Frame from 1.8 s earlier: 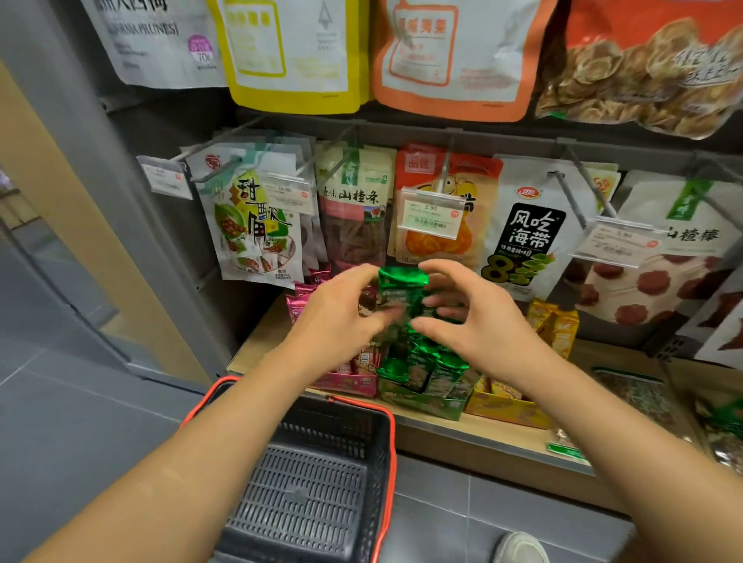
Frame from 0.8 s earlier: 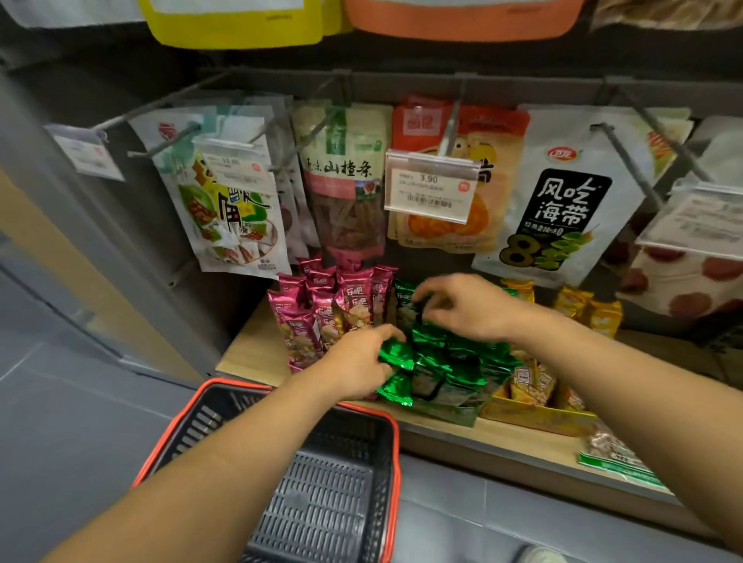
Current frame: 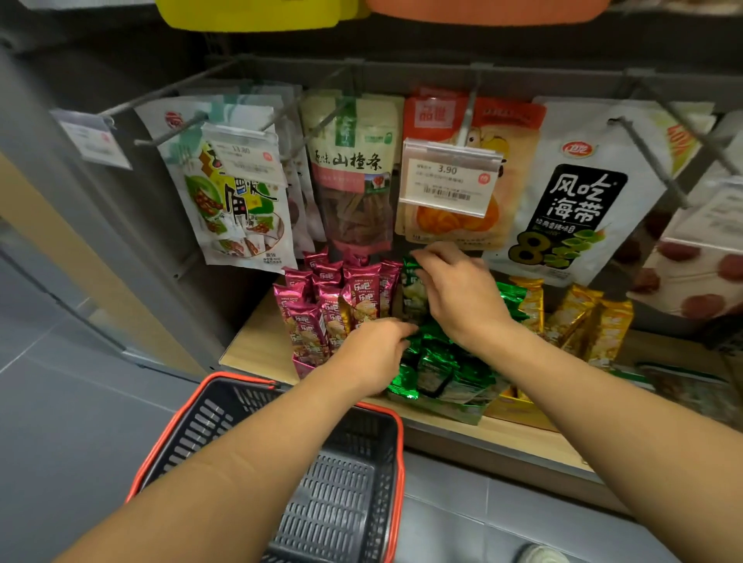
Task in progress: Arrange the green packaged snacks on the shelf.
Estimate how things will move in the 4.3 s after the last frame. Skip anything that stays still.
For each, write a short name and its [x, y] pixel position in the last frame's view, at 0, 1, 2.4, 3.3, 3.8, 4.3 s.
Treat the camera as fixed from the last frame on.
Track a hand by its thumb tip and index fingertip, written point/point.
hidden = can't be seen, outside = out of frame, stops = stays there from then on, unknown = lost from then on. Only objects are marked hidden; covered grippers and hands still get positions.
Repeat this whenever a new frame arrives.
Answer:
green snack pack: [414, 290] [457, 341] [466, 356] [438, 447] [466, 431] [451, 376]
left hand: [403, 336]/[416, 319] [331, 326]/[336, 314] [400, 366]/[419, 336] [430, 346]/[435, 325] [380, 295]/[389, 299] [420, 308]/[420, 306]
right hand: [422, 273]/[414, 250] [540, 325]/[526, 313] [495, 361]/[483, 313] [421, 416]/[402, 353] [416, 410]/[408, 389] [421, 400]/[456, 370]

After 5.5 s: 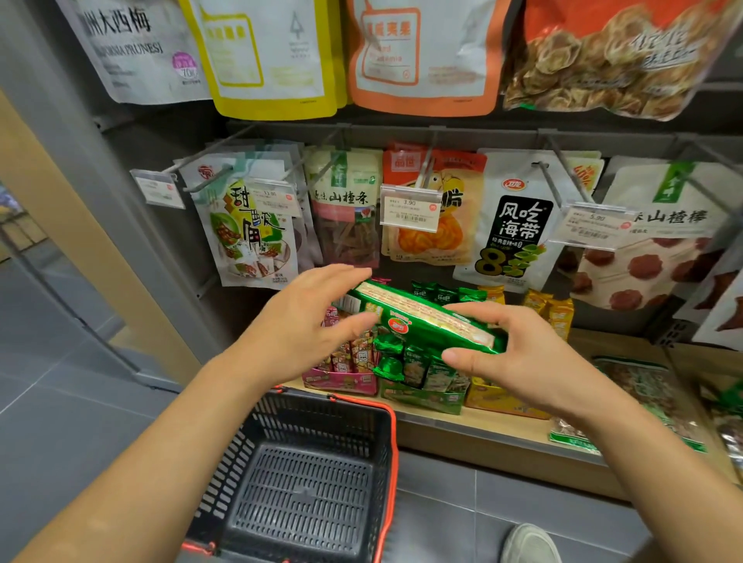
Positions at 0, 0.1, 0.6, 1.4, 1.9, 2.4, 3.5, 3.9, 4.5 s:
green snack pack: [420, 319] [418, 322] [440, 327] [378, 305] [407, 313] [451, 327] [388, 289] [385, 300] [403, 304]
left hand: [375, 314]/[371, 270] [376, 331]/[373, 278] [409, 356]/[414, 319] [392, 338]/[388, 291] [340, 285]/[347, 285] [387, 395]/[377, 350] [399, 295]/[392, 262] [402, 304]/[395, 288] [402, 299]/[402, 284]
right hand: [438, 354]/[438, 308] [441, 357]/[437, 307] [457, 348]/[451, 302] [416, 345]/[399, 356] [453, 339]/[440, 323] [507, 286]/[484, 274] [436, 276]/[437, 263] [411, 299]/[411, 277] [424, 305]/[418, 290]

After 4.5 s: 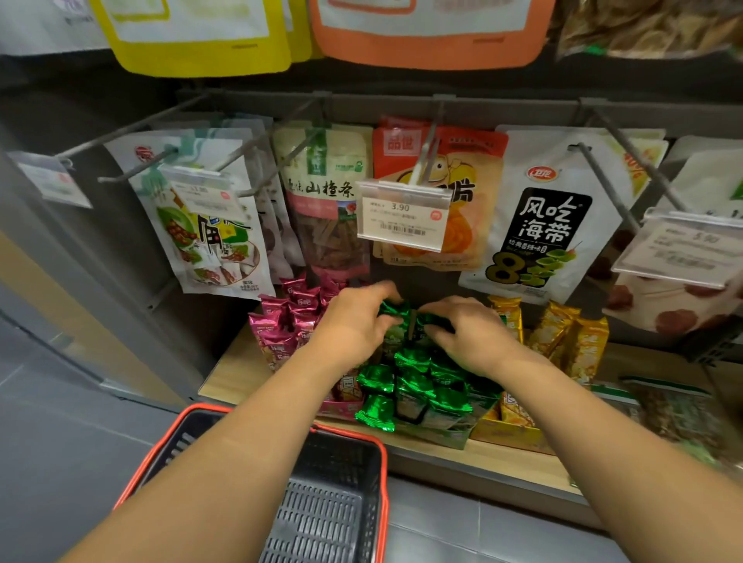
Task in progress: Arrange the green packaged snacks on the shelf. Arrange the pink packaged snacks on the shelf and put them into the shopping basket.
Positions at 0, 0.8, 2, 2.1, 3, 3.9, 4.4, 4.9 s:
green snack pack: [395, 329] [392, 352] [384, 346] [384, 346] hidden hidden hidden hidden
pink snack pack: hidden hidden hidden hidden [337, 330] [218, 427] [245, 405] [246, 415]
left hand: [395, 318]/[396, 298] [391, 401]/[381, 329] [397, 382]/[391, 318] [352, 329]/[359, 302] [336, 294]/[344, 270] [137, 271]/[148, 298] [167, 273]/[203, 319] [197, 306]/[210, 289]
right hand: [423, 324]/[416, 304] [399, 363]/[411, 308] [430, 367]/[431, 317] [414, 364]/[402, 336] [370, 381]/[366, 325] [207, 501]/[210, 435] [262, 493]/[276, 418] [279, 474]/[270, 427]

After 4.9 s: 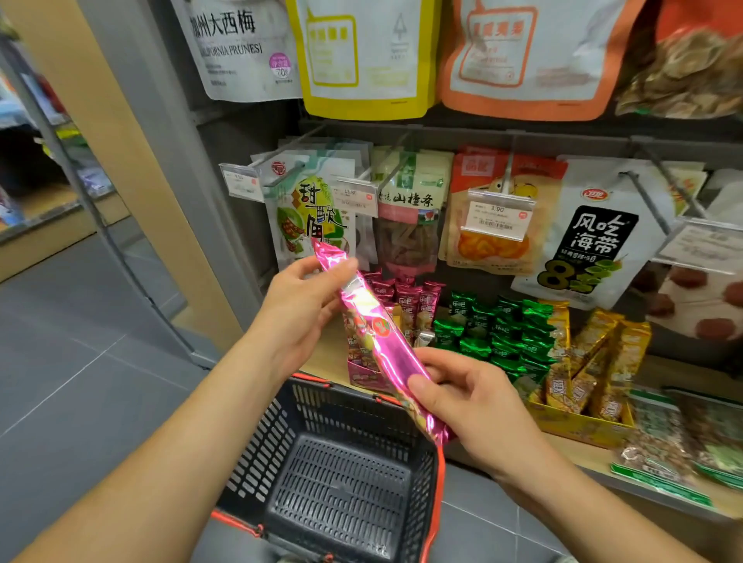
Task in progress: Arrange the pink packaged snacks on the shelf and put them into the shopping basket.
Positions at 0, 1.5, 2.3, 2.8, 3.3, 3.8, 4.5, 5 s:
pink snack pack: [381, 342] [483, 343] [438, 349] [437, 363] [418, 351] [432, 350] [474, 407] [480, 354]
left hand: [360, 265]/[351, 261] [345, 332]/[355, 300] [298, 300]/[312, 284] [295, 295]/[313, 298] [281, 323]/[288, 308] [303, 340]/[312, 347] [401, 454]/[389, 453] [409, 340]/[413, 331]
right hand: [405, 381]/[398, 351] [542, 300]/[528, 309] [499, 340]/[485, 322] [522, 301]/[489, 356] [516, 326]/[504, 314] [518, 306]/[514, 311] [487, 358]/[486, 339] [506, 324]/[500, 300]

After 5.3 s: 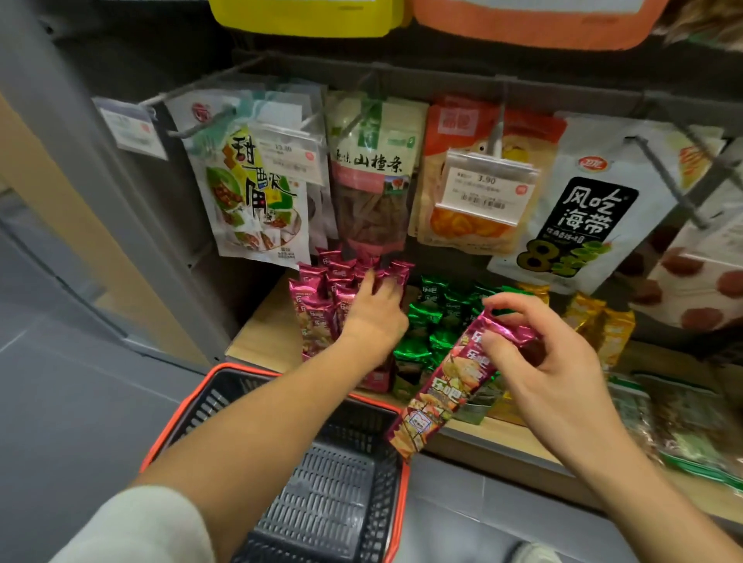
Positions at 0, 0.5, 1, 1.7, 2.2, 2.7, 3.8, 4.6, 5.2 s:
pink snack pack: [450, 383] [438, 369] [385, 323] stops
torn pink snack pack with chips showing: hidden hidden hidden [347, 335] [330, 305] [293, 330] [259, 465] [279, 472] [294, 451]
left hand: [377, 330]/[386, 308] [366, 319]/[364, 299] [345, 318]/[367, 307] [344, 318]/[366, 316] [331, 261]/[358, 252] [267, 248]/[273, 236] [217, 391]/[231, 369] [228, 479]/[229, 470] [236, 465]/[261, 425]
right hand: [483, 333]/[477, 309] [478, 326]/[476, 289] [403, 284]/[393, 262] [389, 306]/[375, 287] [374, 312]/[376, 272] [321, 399]/[315, 348] [315, 489]/[301, 431] [311, 479]/[313, 451] [329, 462]/[320, 437]

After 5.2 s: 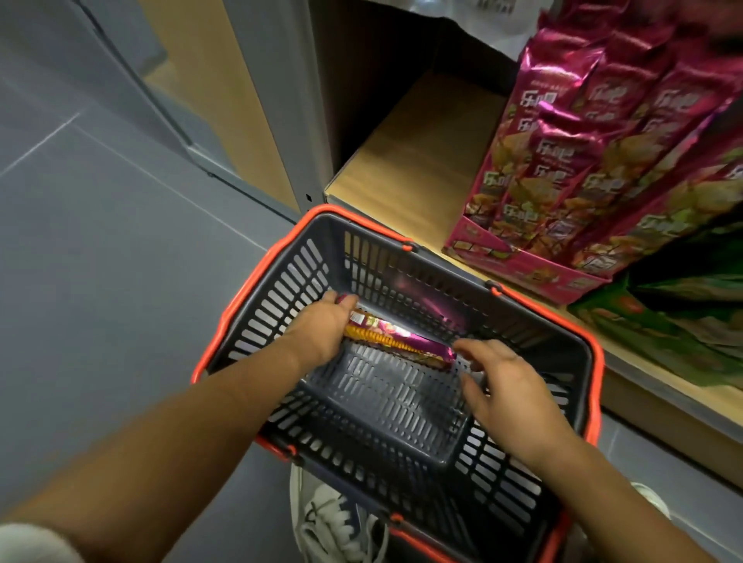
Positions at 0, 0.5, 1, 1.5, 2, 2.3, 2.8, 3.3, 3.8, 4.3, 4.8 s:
pink snack pack: [541, 182] [541, 182] [560, 210] [575, 232] [565, 228] [566, 223] [566, 223] [566, 223] [566, 223] [566, 223] hidden
pink snack pack: hidden hidden hidden hidden hidden [702, 142] [713, 140] outside outside hidden hidden
left hand: [322, 335]/[353, 296] [411, 275]/[431, 272] outside [646, 204]/[659, 179] [684, 187]/[682, 137] [695, 157]/[688, 120] [722, 151]/[692, 115] [673, 195]/[718, 123] outside/[719, 158] outside unknown
right hand: [458, 374]/[447, 338] [637, 337]/[606, 317] outside outside/[736, 17] [701, 141]/[673, 94] outside [711, 141]/[721, 85] outside unknown

